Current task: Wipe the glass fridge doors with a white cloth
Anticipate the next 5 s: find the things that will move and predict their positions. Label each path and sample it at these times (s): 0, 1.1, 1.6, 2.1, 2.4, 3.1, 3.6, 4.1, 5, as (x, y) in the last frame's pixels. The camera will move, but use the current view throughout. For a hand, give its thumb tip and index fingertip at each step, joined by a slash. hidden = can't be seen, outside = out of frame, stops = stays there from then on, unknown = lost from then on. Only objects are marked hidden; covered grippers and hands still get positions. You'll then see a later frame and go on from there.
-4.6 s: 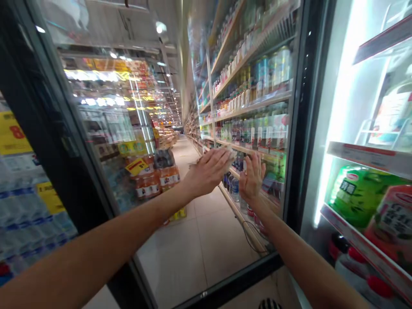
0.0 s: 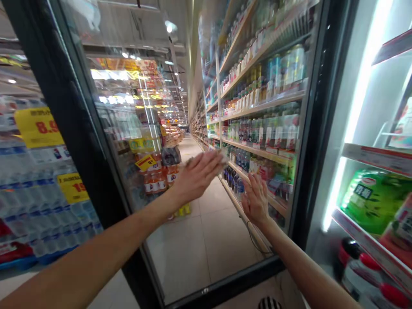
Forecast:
white cloth: (213, 161) (246, 184) (238, 158) (271, 155) (269, 167) (230, 182) (245, 176) (271, 169) (284, 169)
left hand: (212, 183)/(225, 174) (247, 191)/(258, 184) (234, 180)/(238, 164) (208, 193)/(211, 176) (209, 193)/(212, 176) (208, 194)/(211, 179) (207, 196)/(211, 182) (207, 200)/(211, 186) (206, 201)/(212, 187)
right hand: (245, 195)/(245, 180) (263, 200)/(267, 184) (230, 180)/(235, 163) (258, 172)/(264, 157) (258, 181)/(258, 167) (242, 191)/(236, 181) (248, 187)/(245, 175) (260, 181)/(262, 167) (267, 183)/(271, 169)

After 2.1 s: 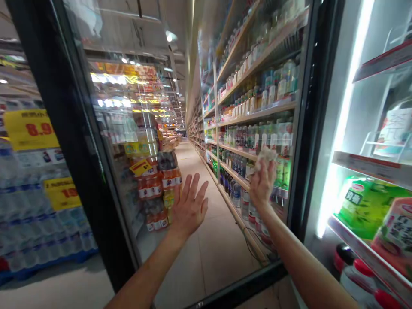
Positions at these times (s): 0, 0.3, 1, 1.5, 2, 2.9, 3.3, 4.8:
white cloth: (266, 160) (263, 171) (226, 186) (241, 180) (265, 174) (278, 174) (275, 170) (226, 190)
left hand: (204, 198)/(207, 181) (205, 198)/(208, 181) (203, 199)/(207, 184) (203, 201)/(207, 187) (202, 205)/(207, 190) (202, 206)/(208, 192) stops
right hand: (254, 177)/(259, 163) (254, 185)/(253, 172) (237, 196)/(232, 185) (243, 192)/(240, 180) (255, 186)/(257, 172) (262, 188)/(266, 174) (260, 188)/(265, 174) (240, 196)/(232, 185)

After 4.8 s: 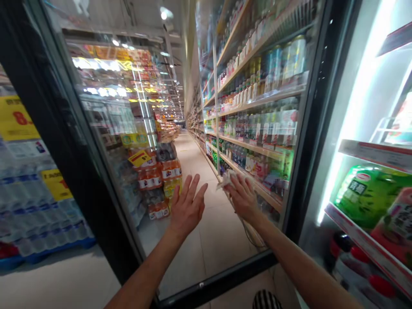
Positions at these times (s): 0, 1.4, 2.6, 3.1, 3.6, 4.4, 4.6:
white cloth: (227, 180) (267, 148) (259, 144) (170, 148) (121, 126) (178, 119) (177, 103)
left hand: (202, 198)/(208, 184) (201, 199)/(208, 187) (204, 203)/(214, 189) (178, 164)/(182, 143) (146, 158)/(143, 132) (181, 143)/(192, 127) (181, 127)/(188, 109)
right hand: (241, 187)/(234, 176) (252, 170)/(253, 155) (248, 166)/(253, 148) (241, 167)/(246, 148) (233, 173)/(237, 157) (240, 158)/(245, 140) (240, 158)/(245, 140)

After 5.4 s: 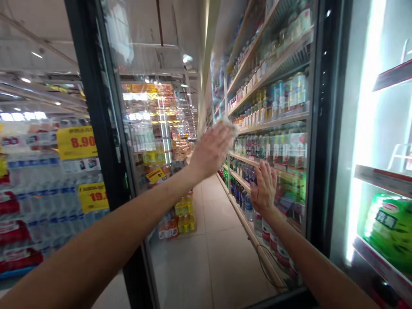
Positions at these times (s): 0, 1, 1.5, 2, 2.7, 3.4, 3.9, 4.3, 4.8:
white cloth: (225, 133) (281, 165) (283, 153) (270, 170) (259, 154) (253, 131) (225, 145) (236, 143) (222, 168)
left hand: (225, 151)/(232, 138) (282, 171)/(288, 165) (288, 167)/(294, 159) (258, 189)/(258, 171) (178, 181)/(173, 160) stops
right hand: (252, 183)/(256, 167) (292, 183)/(301, 167) (308, 180)/(317, 164) (259, 186)/(263, 169) (250, 161)/(252, 142) (244, 142)/(252, 122) (220, 161)/(219, 141) (229, 156)/(232, 136) (224, 172)/(219, 155)

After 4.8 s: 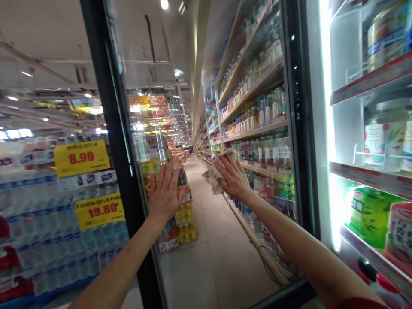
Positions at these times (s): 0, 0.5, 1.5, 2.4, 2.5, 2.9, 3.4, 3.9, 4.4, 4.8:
white cloth: (220, 172) (216, 173) (248, 170) (267, 175) (259, 177) (262, 174) (252, 180) (232, 191) (218, 198) (224, 198)
left hand: (184, 186)/(179, 167) (183, 186)/(179, 167) (191, 198)/(187, 180) stops
right hand: (222, 176)/(217, 161) (219, 180)/(214, 166) (244, 176)/(244, 160) (259, 183)/(263, 169) (253, 185)/(257, 170) (254, 182)/(258, 168) (249, 189)/(250, 175) (236, 198)/(232, 184) (227, 199)/(221, 187) (231, 200)/(225, 188)

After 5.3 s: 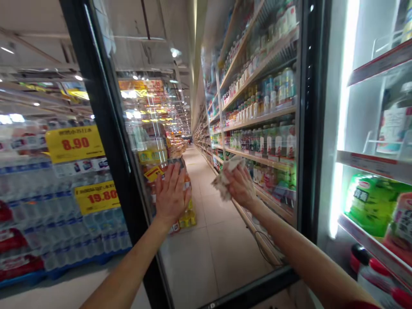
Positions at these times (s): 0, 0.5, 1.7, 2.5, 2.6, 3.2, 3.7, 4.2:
white cloth: (228, 177) (233, 166) (203, 174) (216, 156) (220, 161) (230, 131) (266, 141) (263, 180)
left hand: (189, 186)/(186, 168) (188, 186)/(185, 168) (201, 189)/(209, 179) (216, 170)/(224, 155) (217, 173)/(229, 162) (233, 148)/(238, 133) (268, 157)/(274, 147) (263, 193)/(271, 186)
right hand: (229, 182)/(224, 169) (230, 176)/(228, 161) (239, 166)/(239, 151) (253, 161)/(255, 146) (253, 162)/(255, 147) (267, 166)/(270, 151) (292, 175)/(296, 160) (282, 184)/(285, 170)

